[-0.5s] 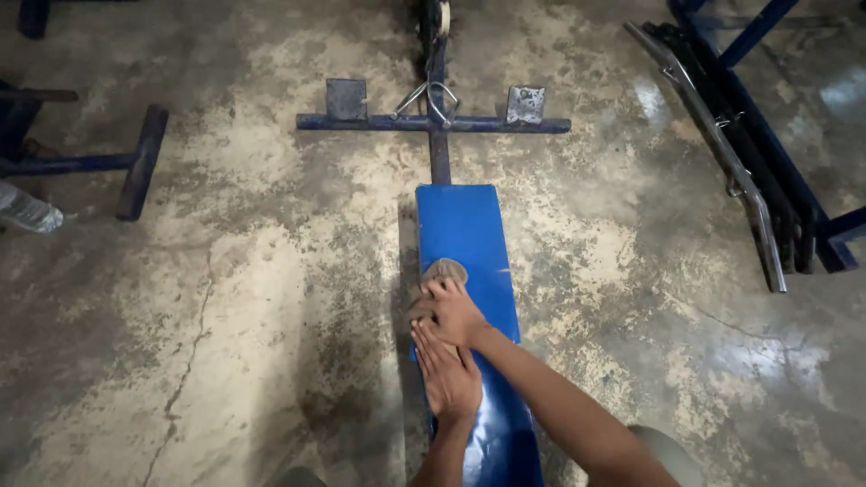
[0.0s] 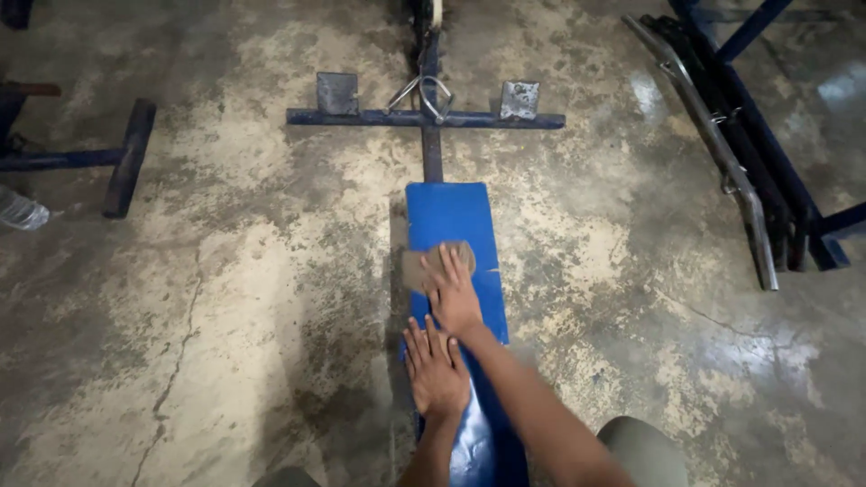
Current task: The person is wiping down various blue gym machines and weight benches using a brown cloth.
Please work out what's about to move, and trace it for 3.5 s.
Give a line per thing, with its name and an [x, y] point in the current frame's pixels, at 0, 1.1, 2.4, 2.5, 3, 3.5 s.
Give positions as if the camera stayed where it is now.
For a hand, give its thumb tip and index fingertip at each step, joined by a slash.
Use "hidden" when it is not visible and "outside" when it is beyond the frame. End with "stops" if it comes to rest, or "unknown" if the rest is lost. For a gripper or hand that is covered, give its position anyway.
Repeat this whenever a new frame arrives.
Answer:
brown cloth: [437, 265] [477, 256] [443, 227] [452, 240] [429, 194] [417, 226]
left hand: [453, 341]/[426, 317] [461, 291]/[446, 268] stops
right hand: [428, 289]/[422, 260] [472, 269]/[483, 242] [435, 250]/[426, 225] [448, 267]/[436, 242] [417, 205]/[421, 183] [405, 255]/[406, 246]

